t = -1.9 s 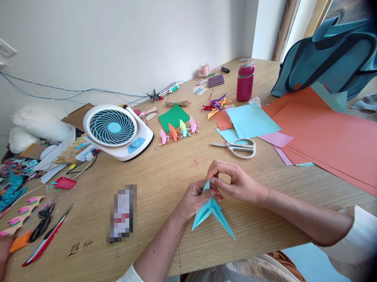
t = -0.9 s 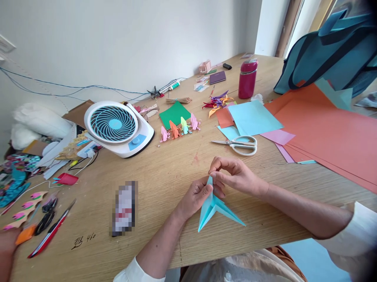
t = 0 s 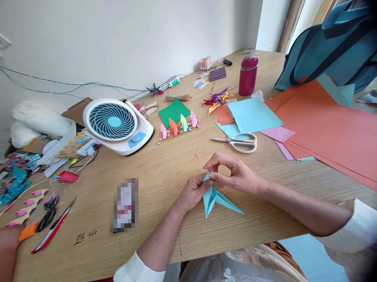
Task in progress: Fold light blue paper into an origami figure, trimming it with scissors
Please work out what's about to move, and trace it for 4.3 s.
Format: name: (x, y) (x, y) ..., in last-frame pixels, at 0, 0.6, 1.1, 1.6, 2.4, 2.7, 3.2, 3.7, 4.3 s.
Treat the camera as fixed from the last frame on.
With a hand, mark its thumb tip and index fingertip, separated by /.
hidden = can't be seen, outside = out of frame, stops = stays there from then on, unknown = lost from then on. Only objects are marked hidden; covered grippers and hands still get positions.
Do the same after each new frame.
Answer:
light blue folded origami paper: (213, 195) (205, 185) (214, 183) (216, 177) (212, 193) (209, 192) (205, 178) (205, 175) (206, 175)
left hand: (214, 180)/(218, 188) (201, 172)/(207, 169) (209, 173)/(205, 170) (204, 172)/(215, 171) (206, 188)/(212, 177) (206, 185)/(213, 175) (206, 172)/(207, 169) (204, 170)/(203, 164) (202, 170)/(204, 163)
right hand: (210, 174)/(208, 171) (204, 173)/(199, 173) (206, 169)/(209, 174) (211, 163)/(210, 172) (205, 185)/(200, 185) (205, 189)/(197, 182) (200, 191)/(194, 171) (204, 178)/(201, 172) (206, 175)/(202, 171)

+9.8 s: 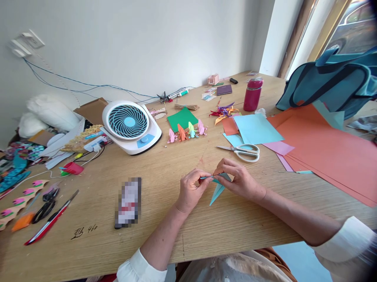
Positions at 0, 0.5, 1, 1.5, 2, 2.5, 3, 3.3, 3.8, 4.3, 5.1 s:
light blue folded origami paper: (218, 186) (219, 184) (215, 182) (213, 180) (212, 181) (212, 173) (215, 176) (218, 184) (219, 181) (223, 178) (214, 162)
left hand: (211, 178)/(212, 179) (211, 177)/(211, 180) (207, 175)/(207, 179) (206, 175)/(208, 176) (209, 177)/(211, 176) (209, 182)/(214, 180) (205, 175)/(208, 175) (206, 175)/(207, 179) (207, 175)/(208, 176) (208, 176)/(211, 179) (206, 171)/(207, 174)
right hand: (215, 178)/(214, 178) (215, 177)/(214, 178) (217, 174)/(217, 175) (217, 172)/(218, 172) (217, 175)/(217, 177) (220, 178)/(216, 181) (220, 170)/(221, 172) (217, 172)/(217, 175) (218, 170)/(220, 174) (219, 168)/(219, 171) (219, 169)/(215, 150)

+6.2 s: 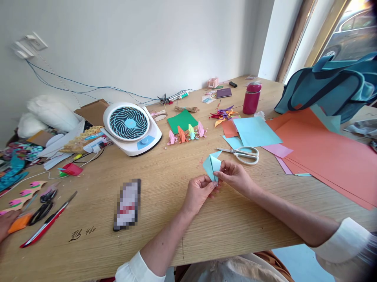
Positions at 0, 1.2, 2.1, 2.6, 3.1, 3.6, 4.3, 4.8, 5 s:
light blue folded origami paper: (212, 166) (208, 181) (211, 188) stops
left hand: (219, 181)/(217, 184) (204, 172)/(204, 177) (209, 182)/(215, 180) (210, 193)/(215, 182) (213, 192)/(216, 184) (213, 193)/(215, 182) (213, 195)/(212, 180) (213, 195)/(209, 178) (212, 194)/(209, 179)
right hand: (213, 175)/(220, 175) (211, 192)/(222, 194) (217, 200)/(209, 199) (217, 205)/(212, 202) (218, 206)/(214, 206) (220, 207)/(217, 207) (218, 195)/(211, 184) stops

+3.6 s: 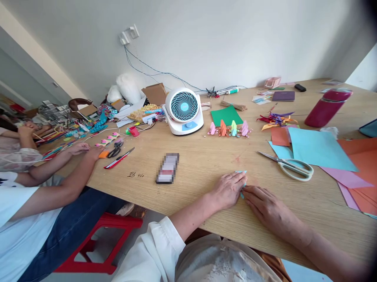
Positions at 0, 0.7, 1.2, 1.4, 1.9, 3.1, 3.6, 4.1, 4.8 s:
left hand: (243, 188)/(248, 179) (243, 189)/(245, 176) (243, 189)/(242, 174) (242, 188)/(241, 174) (242, 189)/(241, 175) (240, 191)/(240, 185) (238, 188)/(239, 185) (237, 189)/(238, 181) (241, 206)/(243, 184)
right hand: (248, 200)/(243, 200) (248, 190)/(243, 180) (247, 190)/(243, 179) (246, 190)/(243, 179) (247, 191)/(243, 178) (247, 193)/(243, 186) (249, 200)/(242, 196) (248, 205)/(239, 198) (248, 209)/(238, 199)

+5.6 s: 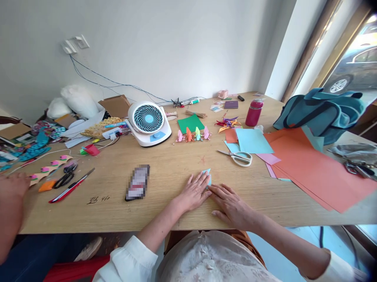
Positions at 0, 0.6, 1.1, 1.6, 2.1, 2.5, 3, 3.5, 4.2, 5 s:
light blue folded origami paper: (208, 178) (208, 184) (209, 191) (209, 186) (209, 182) (208, 189) (207, 155) (206, 159) (208, 168) (209, 169)
left hand: (212, 194)/(213, 178) (215, 167)/(212, 156) (214, 165)/(212, 154) (224, 178)/(220, 164) (198, 168)/(200, 168) (207, 185)/(203, 182) (207, 151)/(204, 151) (206, 154)/(204, 159) (209, 158)/(205, 163) (208, 158)/(203, 164)
right hand: (213, 214)/(207, 195) (212, 215)/(205, 192) (210, 214)/(205, 194) (226, 202)/(217, 194) (214, 175)/(214, 175) (210, 188)/(212, 181) (205, 158)/(207, 165) (204, 166)/(210, 173) (208, 159)/(212, 168) (209, 159)/(213, 168)

